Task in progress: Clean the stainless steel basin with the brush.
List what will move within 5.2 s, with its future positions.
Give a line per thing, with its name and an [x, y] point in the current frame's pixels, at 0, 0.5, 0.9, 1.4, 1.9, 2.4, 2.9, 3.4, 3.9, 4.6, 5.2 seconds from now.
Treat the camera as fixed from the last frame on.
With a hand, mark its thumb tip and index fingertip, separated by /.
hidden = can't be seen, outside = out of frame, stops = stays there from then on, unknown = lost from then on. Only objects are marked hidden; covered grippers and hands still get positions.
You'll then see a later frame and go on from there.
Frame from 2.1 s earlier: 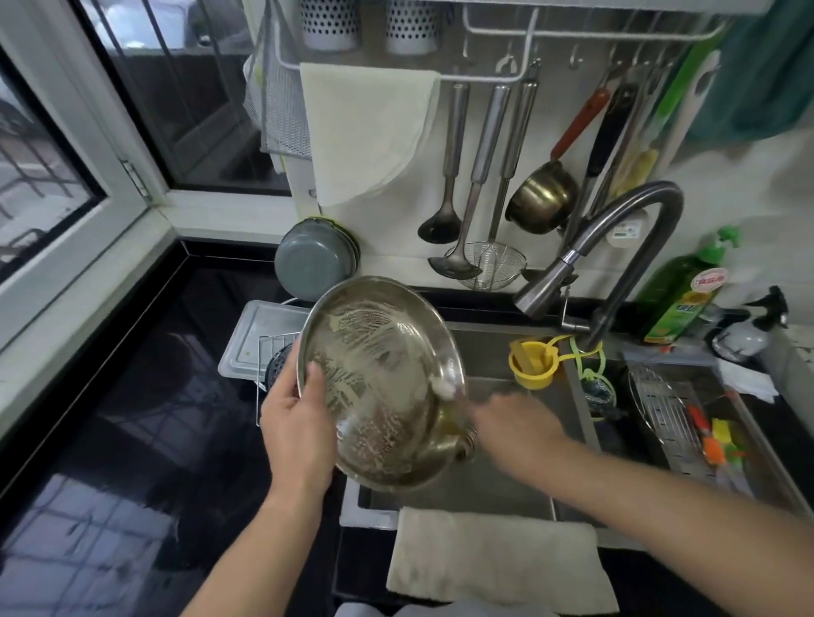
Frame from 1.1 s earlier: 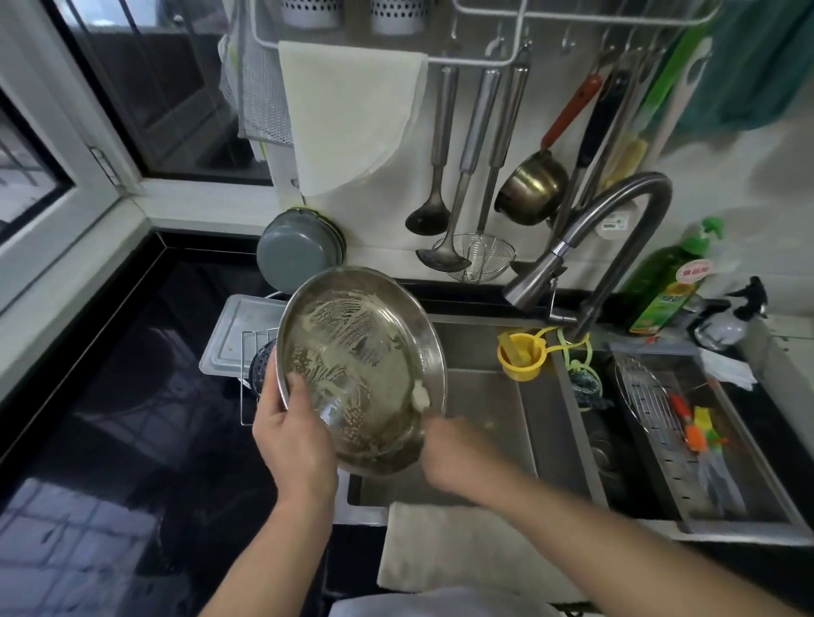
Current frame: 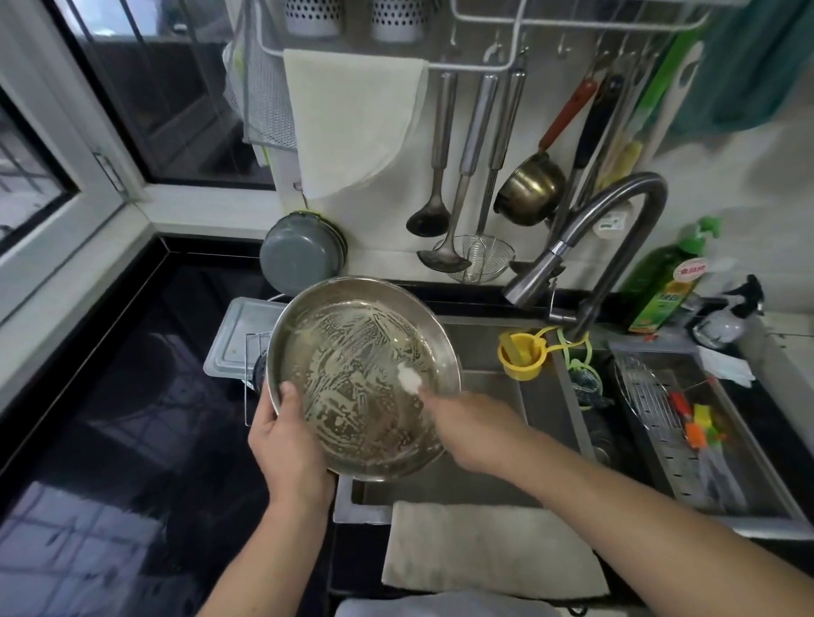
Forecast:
round stainless steel basin: [364, 378] [381, 440] [373, 410] [371, 379] [374, 366] [363, 344] [365, 340] [364, 350] [423, 391] [429, 415] [431, 421]
small white brush: [412, 382] [407, 347] [426, 343] [421, 439] [400, 444] [415, 405] [414, 400] [424, 400] [347, 409] [411, 322] [370, 341]
left hand: [290, 386]/[300, 363] [328, 375]/[366, 351] [310, 355]/[350, 332] [302, 355]/[347, 298] [307, 388]/[321, 324] [295, 375]/[294, 337] [303, 365]/[303, 353] [304, 368]/[297, 348] [351, 434]/[359, 362] [362, 452]/[370, 360] [363, 446]/[367, 358]
right hand: [458, 420]/[416, 370] [449, 320]/[405, 315] [479, 335]/[439, 318] [479, 455]/[460, 452] [446, 459]/[436, 463] [453, 430]/[441, 423] [445, 439]/[436, 434] [455, 441]/[443, 434] [373, 426]/[361, 438] [431, 309]/[422, 318] [400, 322]/[384, 325]

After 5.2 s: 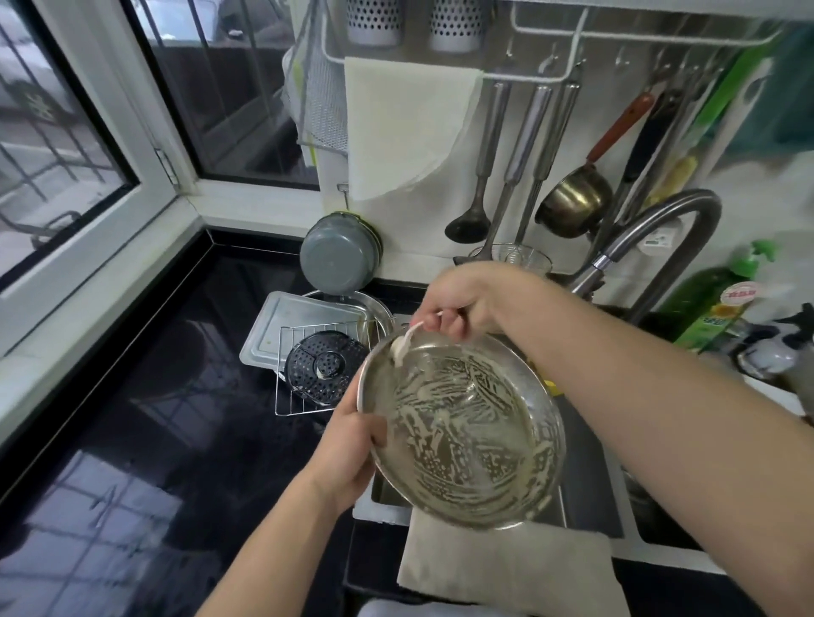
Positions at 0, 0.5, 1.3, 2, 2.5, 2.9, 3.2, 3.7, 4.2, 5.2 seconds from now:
round stainless steel basin: [462, 426] [446, 421] [453, 412] [459, 398] [406, 342] [396, 332] [395, 326] [378, 324] [398, 389] [437, 461]
small white brush: [404, 342] [387, 325] [354, 370] [360, 353] [362, 439] [391, 425] [404, 419] [386, 415] [482, 363] [416, 362]
left hand: [393, 444]/[401, 358] [371, 440]/[387, 368] [368, 438]/[393, 375] [373, 444]/[397, 373] [315, 364]/[355, 348] [318, 339]/[344, 327] [316, 335]/[331, 329] [300, 341]/[314, 330] [322, 362]/[338, 350] [363, 400]/[382, 393]
right hand: [435, 326]/[419, 327] [419, 353]/[396, 327] [397, 383]/[374, 370] [412, 375]/[366, 344] [412, 467]/[398, 465] [418, 450]/[404, 460] [435, 450]/[417, 446] [420, 456]/[394, 415] [545, 397]/[500, 353] [471, 350]/[428, 338]

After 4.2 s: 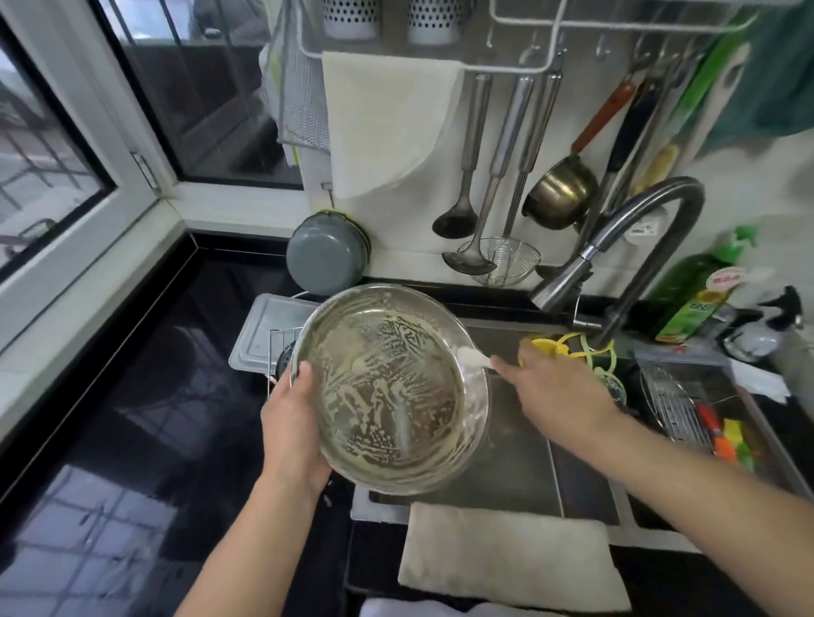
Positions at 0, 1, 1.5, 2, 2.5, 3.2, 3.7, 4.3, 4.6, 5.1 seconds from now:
round stainless steel basin: [390, 388] [433, 459] [410, 389] [429, 415] [465, 411] [464, 425] [461, 414] [445, 408] [449, 409] [462, 384]
small white brush: [474, 359] [408, 360] [391, 464] [536, 422] [566, 384] [449, 393] [470, 340] [460, 341] [440, 357] [438, 400]
left hand: [312, 365]/[328, 351] [356, 402]/[374, 393] [329, 365]/[349, 359] [356, 418]/[366, 399] [467, 477]/[475, 472] [441, 410]/[449, 415] [443, 410]/[450, 417] [421, 393]/[428, 407] [433, 383]/[444, 380] [412, 369]/[450, 371]
right hand: [538, 389]/[492, 348] [463, 346]/[418, 335] [429, 476]/[410, 473] [507, 422]/[492, 424] [526, 400]/[518, 409] [495, 404]/[463, 369] [502, 364]/[478, 346] [486, 365]/[469, 341] [468, 389]/[455, 346] [480, 439]/[456, 387]

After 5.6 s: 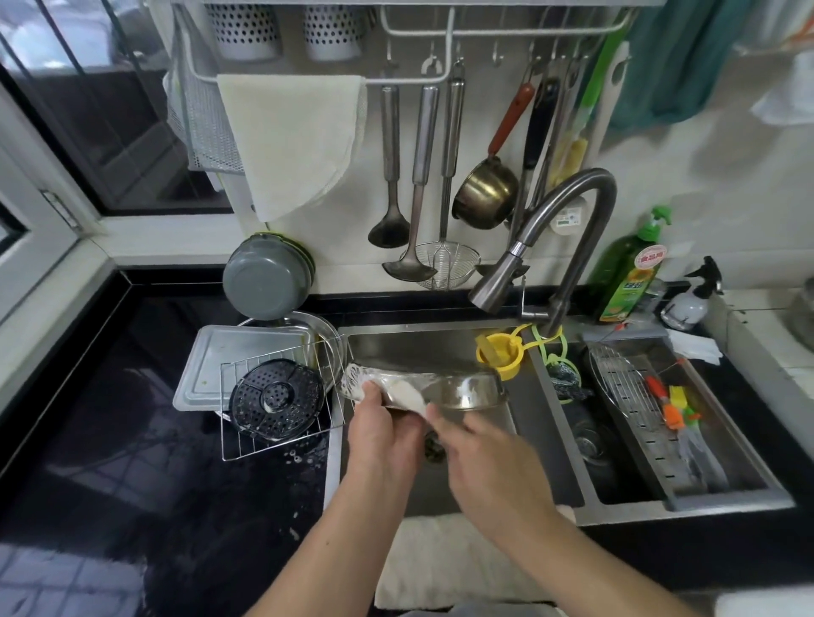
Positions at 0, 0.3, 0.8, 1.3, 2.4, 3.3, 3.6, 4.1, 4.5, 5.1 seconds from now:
round stainless steel basin: [424, 385] [418, 383] [416, 370] [414, 382] [433, 432] [425, 439] [413, 425] [385, 425] [377, 428] [378, 434]
small white brush: [410, 397] [461, 364] [482, 367] [466, 400] [436, 347] [425, 352] [381, 383] [463, 352] [449, 356] [456, 364]
left hand: [378, 378]/[396, 376] [372, 372]/[389, 368] [357, 376]/[375, 367] [340, 406]/[361, 397] [355, 369]/[368, 405] [335, 386]/[360, 416] [323, 376]/[354, 401] [318, 382]/[315, 434] [306, 382]/[298, 435] [312, 390]/[301, 443]
right hand: [450, 427]/[431, 382] [483, 410]/[472, 366] [500, 415]/[491, 375] [488, 452]/[481, 405] [462, 381]/[446, 351] [456, 388]/[430, 356] [424, 409]/[398, 373] [483, 371]/[464, 352] [478, 380]/[461, 364] [476, 382]/[458, 363]

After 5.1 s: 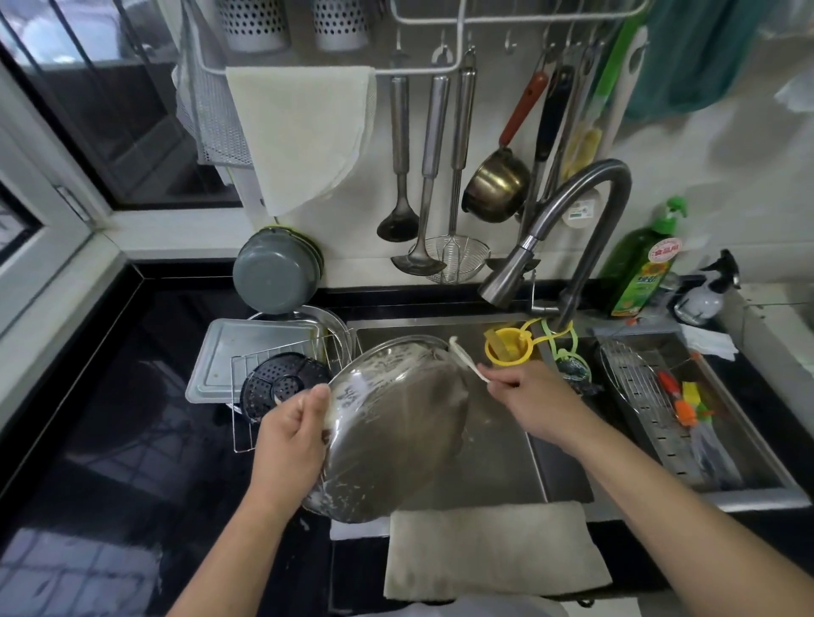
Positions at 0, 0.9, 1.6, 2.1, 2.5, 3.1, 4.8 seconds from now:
round stainless steel basin: [388, 429] [411, 422] [402, 420] [379, 405] [366, 385] [348, 376] [342, 417]
small white brush: [466, 359] [388, 396] [388, 361] [398, 389] [396, 392] [447, 380] [454, 369]
left hand: [322, 384]/[312, 436] [307, 379]/[344, 391] [314, 377]/[350, 397] [284, 384]/[326, 387] [267, 382]/[304, 379] [262, 401]/[286, 397] [244, 384]/[275, 391]
right hand: [485, 377]/[467, 358] [435, 426]/[407, 387] [426, 388]/[401, 362] [441, 417]/[412, 381] [442, 418]/[414, 384] [469, 425]/[460, 380] [480, 400]/[460, 374]

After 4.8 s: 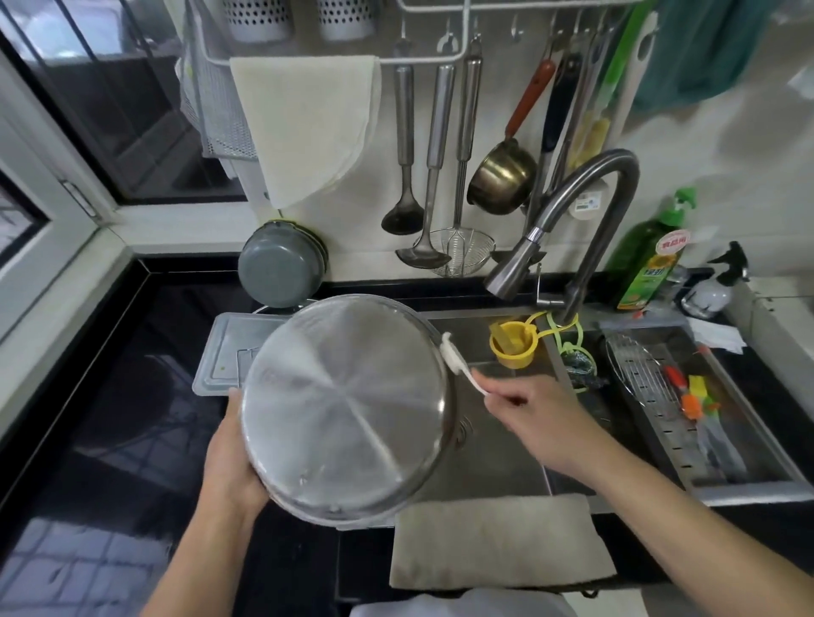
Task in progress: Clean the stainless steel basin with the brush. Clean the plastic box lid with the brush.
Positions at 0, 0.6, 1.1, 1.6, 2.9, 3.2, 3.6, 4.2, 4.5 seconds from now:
round stainless steel basin: [347, 410] [364, 414] [378, 417] [397, 435] [454, 424] [465, 428] stops
small white brush: [459, 361] [430, 360] [394, 409] [390, 375] [564, 415] [493, 404] [451, 403] [547, 407] [545, 410]
metal wire rack: [242, 365] [242, 365] [242, 365] [242, 365] [242, 365] [242, 365] [307, 338] [431, 299] [461, 354]
black perforated round strainer: [275, 382] [275, 382] [275, 382] [275, 382] [275, 382] [275, 382] [293, 385] [407, 397] [437, 418]
right hand: [486, 392]/[465, 367] [459, 392]/[442, 359] [426, 433]/[404, 413] [426, 395]/[405, 377] [582, 440]/[569, 421] [509, 422]/[497, 406] [466, 422]/[454, 407] [557, 439]/[550, 423] [558, 438]/[552, 417]

